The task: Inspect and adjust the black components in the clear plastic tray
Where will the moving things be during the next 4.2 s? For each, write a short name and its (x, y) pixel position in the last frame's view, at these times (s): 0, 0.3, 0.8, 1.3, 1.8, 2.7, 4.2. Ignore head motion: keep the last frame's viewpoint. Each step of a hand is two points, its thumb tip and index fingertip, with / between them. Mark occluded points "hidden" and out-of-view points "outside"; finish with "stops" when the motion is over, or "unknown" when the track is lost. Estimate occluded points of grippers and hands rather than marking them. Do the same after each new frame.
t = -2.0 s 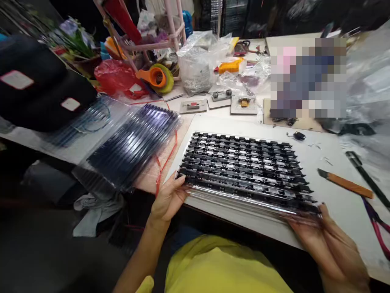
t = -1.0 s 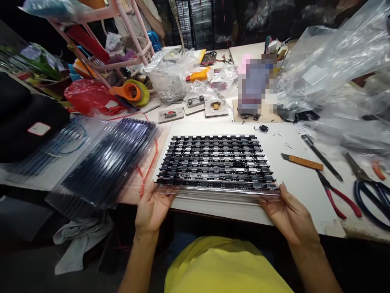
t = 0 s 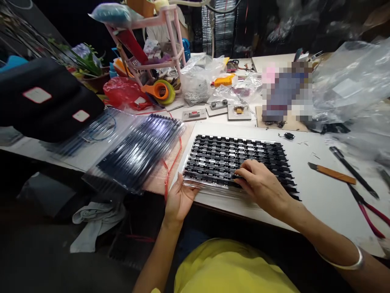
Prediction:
clear plastic tray of black components: (238, 164) (235, 163) (235, 164) (233, 163) (238, 160) (242, 155) (245, 161)
small black component: (236, 174) (233, 175) (307, 184) (313, 181) stops
left hand: (182, 173)/(189, 168) (181, 173)/(189, 166) (180, 172)/(187, 164) (179, 172)/(188, 161) (175, 164)/(188, 155) (178, 161)/(187, 153) (178, 165)/(186, 164)
right hand: (236, 177)/(236, 180) (234, 176)/(235, 177) (315, 182)/(318, 186) (295, 206)/(300, 190) (281, 201)/(296, 185) (298, 195)/(312, 182) (299, 196)/(310, 181)

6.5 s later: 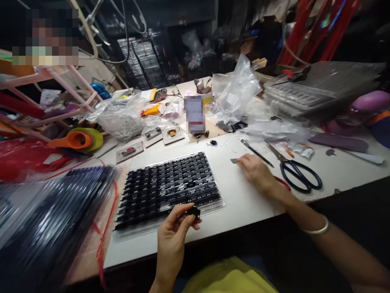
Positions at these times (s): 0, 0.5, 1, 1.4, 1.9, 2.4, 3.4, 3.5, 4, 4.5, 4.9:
small black component: (194, 212) (188, 217) (195, 224) (184, 231) (188, 230) (189, 229) (190, 225) (192, 226) (198, 235) (199, 242) (187, 227)
orange utility knife: (239, 161) (231, 188) (214, 226) (203, 236) (202, 236) (202, 237) (202, 232) (203, 233) (212, 233) (212, 258) (235, 194)
left hand: (191, 215)/(192, 206) (188, 220)/(187, 208) (186, 228)/(191, 222) (181, 227)/(185, 222) (185, 231)/(187, 223) (185, 234)/(187, 224) (189, 230)/(188, 221) (189, 233)/(188, 220) (200, 240)/(199, 233) (201, 248)/(206, 229) (189, 233)/(189, 217)
right hand: (236, 164)/(235, 168) (223, 194)/(224, 192) (197, 233)/(193, 218) (201, 241)/(186, 221) (198, 244)/(197, 240) (197, 243)/(198, 240) (197, 238)/(201, 236) (201, 240)/(202, 240) (207, 238)/(196, 226) (208, 244)/(196, 242) (232, 193)/(224, 190)

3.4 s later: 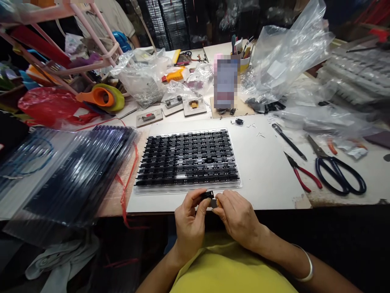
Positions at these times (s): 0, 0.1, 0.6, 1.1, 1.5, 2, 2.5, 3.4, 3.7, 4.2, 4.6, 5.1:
small black component: (208, 195) (210, 196) (217, 205) (219, 212) (206, 196) (208, 194) (202, 193) (197, 190) (204, 191) (209, 195) (214, 193) (215, 194)
orange utility knife: (218, 203) (220, 205) (231, 207) (231, 229) (260, 178) (272, 177) stops
small black square cover: hidden hidden hidden hidden (252, 170) (260, 165) stops
tiny metal pin: hidden hidden hidden hidden hidden hidden hidden (251, 130) (239, 170) (238, 181) (226, 197) (220, 195)
left hand: (206, 199)/(206, 191) (206, 202)/(207, 191) (219, 211)/(217, 204) (221, 218)/(225, 202) (208, 202)/(209, 188) (211, 201)/(210, 183) (203, 189)/(204, 186) (194, 184)/(196, 186) (205, 197)/(203, 187) (209, 200)/(207, 191) (216, 201)/(212, 189) (215, 199)/(214, 187)
right hand: (215, 208)/(216, 207) (219, 210)/(217, 210) (225, 210)/(217, 197) (227, 216)/(216, 212) (257, 176)/(247, 171) (214, 172)/(211, 156) (249, 122)/(246, 126) (254, 132)/(250, 133) (245, 167)/(244, 166) (243, 183)/(242, 182) (227, 199)/(228, 200) (225, 196)/(224, 199)

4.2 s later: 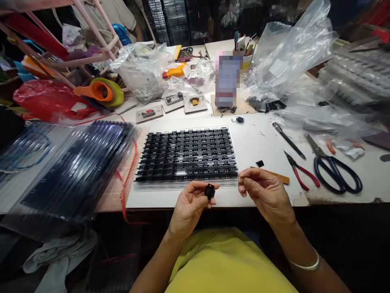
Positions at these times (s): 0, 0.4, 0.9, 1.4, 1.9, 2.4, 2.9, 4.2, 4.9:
tiny metal pin: (239, 177) (227, 194) (221, 192) (219, 191) (220, 191) (217, 192) (214, 189) (217, 187) hidden
left hand: (209, 196)/(208, 188) (216, 197)/(213, 186) (216, 196)/(215, 183) (218, 197)/(213, 191) (218, 195)/(213, 191) (219, 195)/(214, 191) (216, 191)/(210, 188) (217, 192)/(212, 189) (219, 192)/(214, 190)
right hand: (243, 180)/(243, 179) (227, 196)/(229, 197) (225, 192)/(225, 195) (223, 190)/(223, 196) (226, 190)/(223, 195) (224, 194)/(218, 195) (225, 198)/(213, 187) (224, 191)/(219, 185) (223, 190)/(220, 192)

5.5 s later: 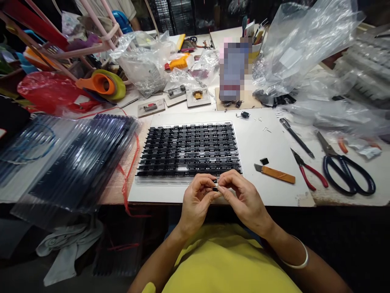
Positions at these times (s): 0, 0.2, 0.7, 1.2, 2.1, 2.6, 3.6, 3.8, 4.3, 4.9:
small black component: (215, 186) (216, 186) (216, 187) (218, 187) (216, 184) (216, 184) (207, 188) (210, 189) (211, 190) (214, 191)
small black square cover: (264, 161) (264, 161) (264, 161) (264, 161) (264, 161) (264, 161) (238, 183) (217, 194) (212, 190) (214, 191)
left hand: (219, 191)/(215, 188) (220, 192)/(216, 189) (221, 193)/(215, 188) (222, 193)/(221, 181) (221, 191)/(220, 178) (221, 190)/(220, 178) (207, 182)/(207, 182) (209, 183)/(211, 183) (209, 186)/(212, 183) (214, 196)/(214, 186)
right hand: (221, 186)/(219, 190) (222, 187)/(220, 191) (223, 188)/(221, 190) (223, 187)/(224, 187) (221, 185)/(222, 187) (218, 185)/(221, 189) (242, 188)/(241, 180) (220, 199)/(219, 193) (218, 195)/(213, 189) (224, 194)/(218, 191)

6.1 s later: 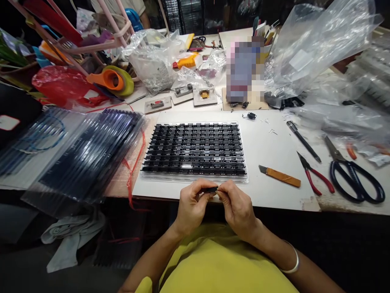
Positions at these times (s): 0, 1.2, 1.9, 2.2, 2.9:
left hand: (212, 191)/(217, 188) (165, 171)/(164, 162) (152, 161)/(151, 155) (150, 161)/(150, 156) (146, 158)/(145, 150)
right hand: (221, 192)/(217, 197) (242, 174)/(238, 166) (245, 163)/(242, 162) (245, 162)/(242, 165) (247, 160)/(243, 164)

